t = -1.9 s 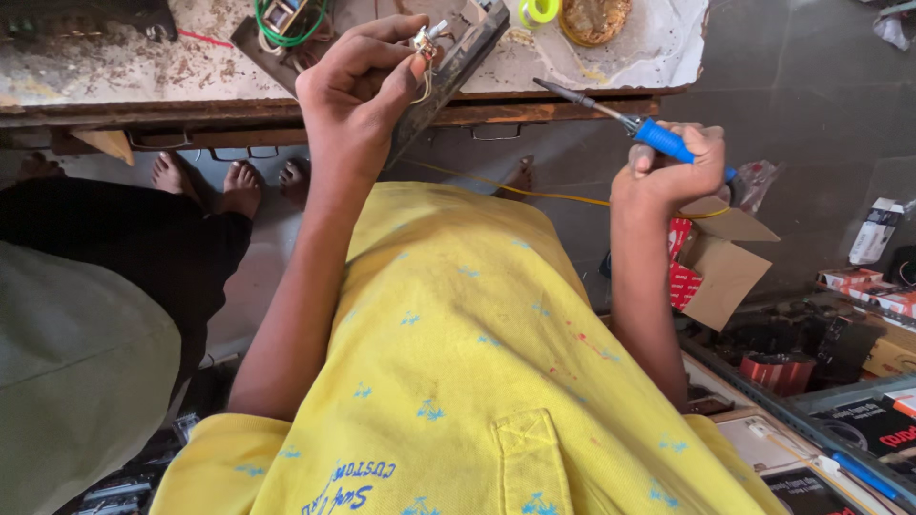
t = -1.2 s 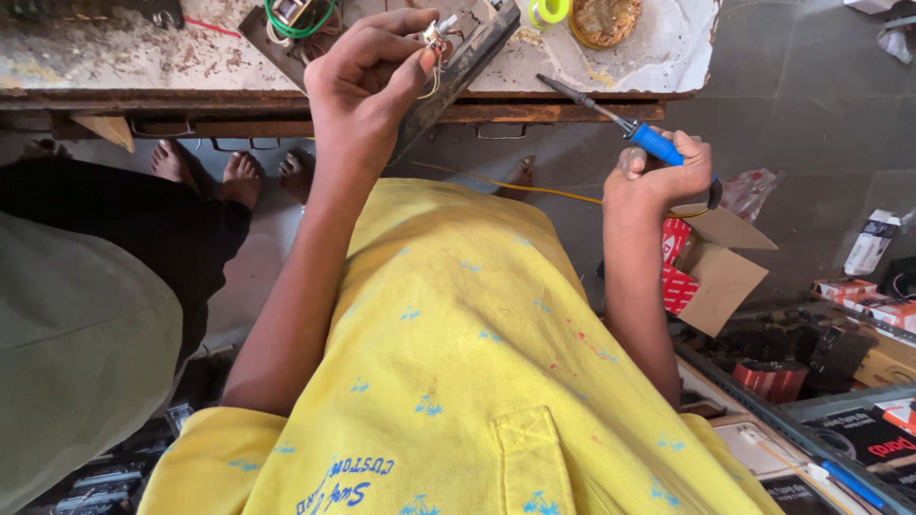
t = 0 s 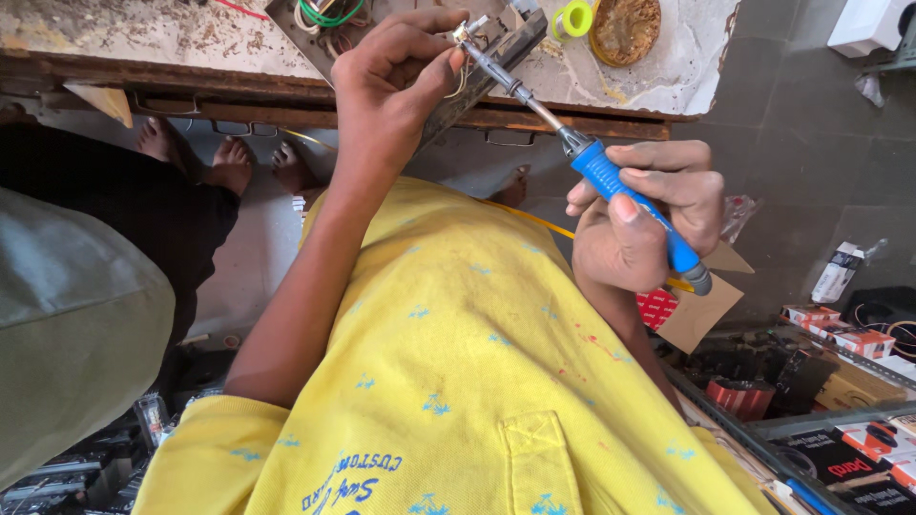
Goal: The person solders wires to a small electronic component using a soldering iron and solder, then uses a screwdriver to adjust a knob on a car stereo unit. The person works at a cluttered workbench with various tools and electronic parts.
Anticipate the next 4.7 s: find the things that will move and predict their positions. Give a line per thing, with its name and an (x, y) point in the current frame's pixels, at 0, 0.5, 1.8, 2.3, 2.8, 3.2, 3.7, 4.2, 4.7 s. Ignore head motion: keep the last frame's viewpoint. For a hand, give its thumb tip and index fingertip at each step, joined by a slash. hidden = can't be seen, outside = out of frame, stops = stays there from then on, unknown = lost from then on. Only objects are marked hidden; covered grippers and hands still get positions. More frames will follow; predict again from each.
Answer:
blue soldering iron: (591, 162) (557, 185) (580, 169) (596, 162) (567, 175) (650, 187) (558, 172) (554, 149) (528, 141)
left hand: (459, 58)/(458, 54) (459, 62)/(458, 53) (455, 57)/(460, 54) (453, 56)/(457, 49) (457, 67)/(457, 62) (453, 66)/(450, 61) (442, 69)/(440, 66) (456, 67)/(457, 61) (461, 67)/(460, 61)
right hand: (632, 189)/(640, 178) (566, 227)/(583, 212) (607, 208)/(619, 189) (633, 194)/(641, 179) (581, 212)/(600, 199) (711, 211)/(724, 196) (587, 174)/(593, 168) (580, 143)/(588, 141) (557, 137)/(563, 128)

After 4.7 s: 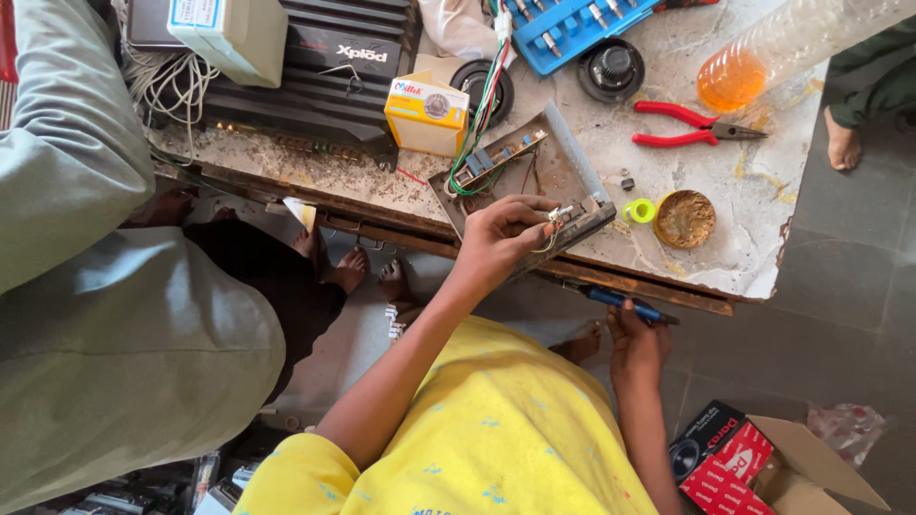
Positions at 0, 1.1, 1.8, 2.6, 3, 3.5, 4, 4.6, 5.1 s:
blue soldering iron: (601, 295) (640, 309) stops
small potentiometer with white wires: (557, 216) (570, 224) (575, 219) (567, 221) (564, 223) (568, 227) (557, 226) (543, 241) (536, 249)
left hand: (549, 229)/(549, 225) (558, 239)/(562, 228) (562, 226)/(557, 217) (554, 219)/(544, 217) (556, 218)/(542, 216) (558, 238)/(549, 218) (552, 230)/(555, 212) (530, 248)/(545, 207) (526, 259)/(533, 227)
right hand: (628, 296)/(635, 289) (586, 210)/(591, 202) (593, 204)/(600, 212) (584, 211)/(589, 219) (584, 213)/(589, 221) (584, 224)/(575, 231) (577, 229)/(571, 242) (569, 238)/(563, 248) (569, 249)/(565, 270)

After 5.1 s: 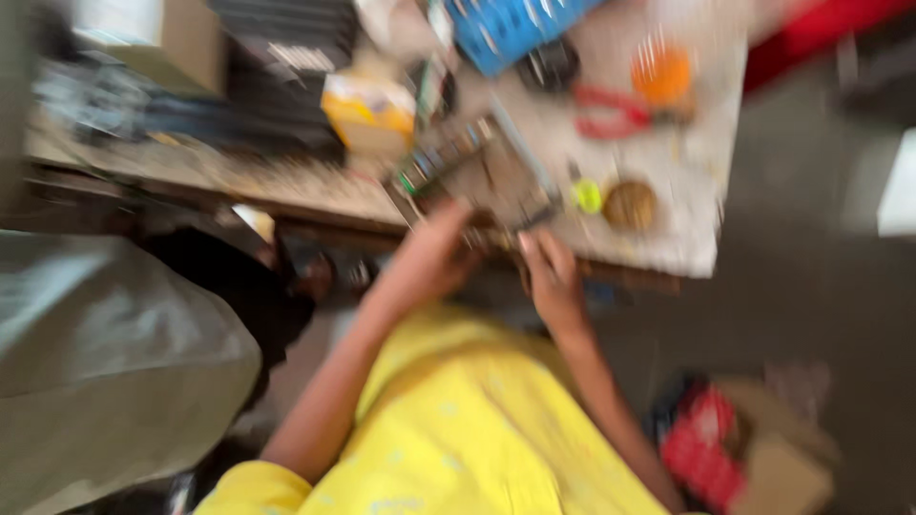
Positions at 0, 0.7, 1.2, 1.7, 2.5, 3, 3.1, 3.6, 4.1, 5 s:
small potentiometer with white wires: (494, 240) (503, 248) (501, 246) (490, 259) (484, 264) (465, 276) (462, 279) (443, 277) (441, 258) (446, 247)
left hand: (484, 251)/(488, 219) (487, 249)/(487, 237) (491, 247)/(488, 233) (487, 270)/(491, 248) (481, 276)/(484, 251) (446, 287)/(455, 280) (444, 282)/(452, 271) (441, 281)/(434, 266) (432, 266)/(421, 231) (447, 256)/(440, 238)
right hand: (525, 238)/(524, 259) (520, 249)/(523, 261) (518, 246)/(517, 265) (502, 263)/(495, 283) (499, 266)/(495, 287) (481, 284)/(470, 308) (480, 286)/(470, 311) (462, 309)/(462, 328) (497, 316)/(491, 328) (530, 294)/(519, 301)

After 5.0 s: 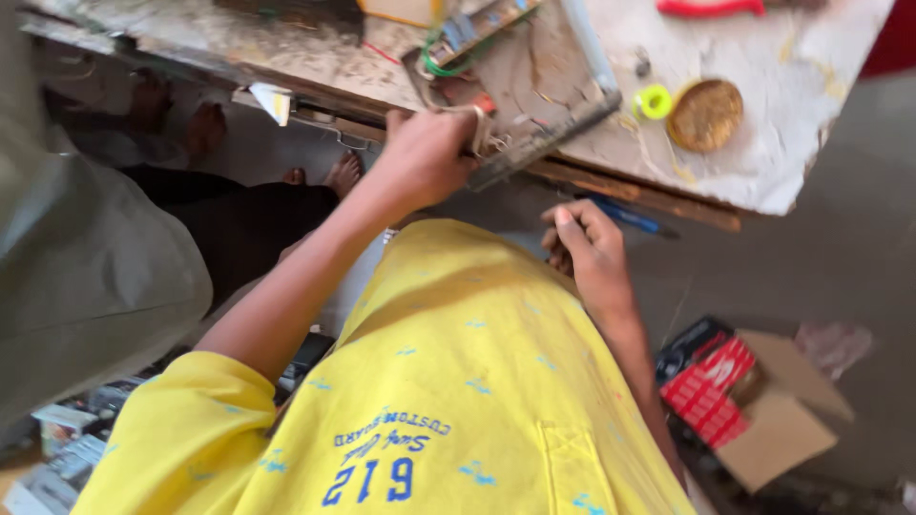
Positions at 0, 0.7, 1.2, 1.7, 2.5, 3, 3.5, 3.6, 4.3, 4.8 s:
small potentiometer with white wires: (474, 152) (483, 152) (490, 152) (472, 160) (491, 183) (511, 194) (510, 182) (510, 185) (509, 180) (505, 172)
open car stereo unit: (512, 83) (512, 83) (512, 83) (512, 83) (504, 76) (533, 106) (534, 100) (532, 100) (517, 94) (507, 72)
left hand: (474, 163)/(468, 141) (520, 149)/(505, 131) (477, 151)/(494, 110) (470, 158)/(465, 134) (464, 204)/(476, 174) (482, 225)/(489, 192) (483, 208)/(489, 177) (482, 209)/(488, 181) (478, 207)/(482, 176) (476, 222)/(491, 156)
right hand: (561, 216)/(548, 222) (474, 255)/(461, 227) (469, 259)/(461, 233) (512, 220)/(510, 214) (545, 237)/(548, 240) (563, 275)/(561, 294) (566, 275)/(566, 294) (566, 275)/(567, 289) (564, 252)/(562, 264) (552, 225)/(556, 225)

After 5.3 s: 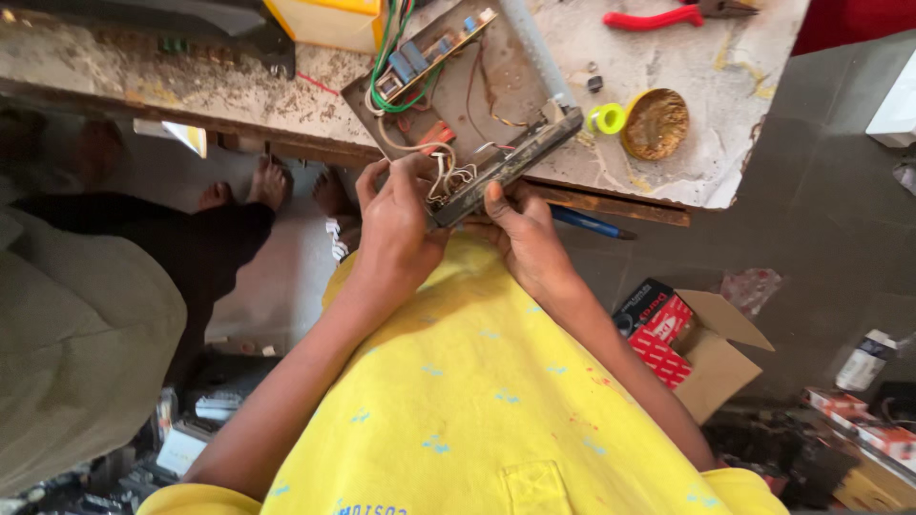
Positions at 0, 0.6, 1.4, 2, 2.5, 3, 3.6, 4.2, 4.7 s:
open car stereo unit: (465, 103) (494, 77) (487, 67) (448, 54) (474, 74) (500, 68) stops
small metal nut: (591, 67) (591, 67) (591, 67) (594, 72) (594, 58) (451, 173) (461, 182) stops
left hand: (442, 224)/(428, 163) (454, 191)/(401, 108) (424, 166)/(414, 122) (382, 172)/(367, 133) (420, 175)/(400, 139) (453, 187)/(425, 151) (447, 187)/(424, 151) (441, 185)/(420, 145) (444, 183)/(420, 139)
right hand: (493, 187)/(478, 180) (507, 155)/(508, 152) (503, 131)/(505, 131) (595, 81)/(602, 77) (592, 44)/(607, 47) (476, 185)/(476, 165) (506, 216)/(486, 180) (507, 235)/(470, 174) (510, 232)/(480, 175)

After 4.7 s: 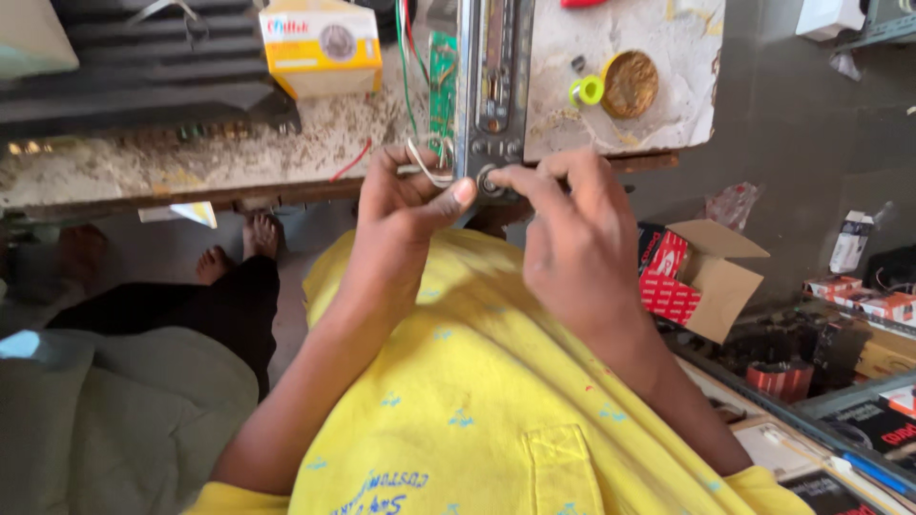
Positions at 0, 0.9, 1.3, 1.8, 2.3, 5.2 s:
open car stereo unit: (491, 79) (479, 64) (481, 64) (465, 63) (486, 62) hidden
left hand: (465, 190)/(430, 156) (453, 180)/(422, 147) (456, 184)/(426, 149) (443, 189)/(414, 153) (462, 179)/(431, 150) unknown
right hand: (539, 216)/(503, 174) (549, 188)/(501, 172) (526, 208)/(501, 172) (520, 235)/(493, 161) (536, 215)/(497, 165) unknown

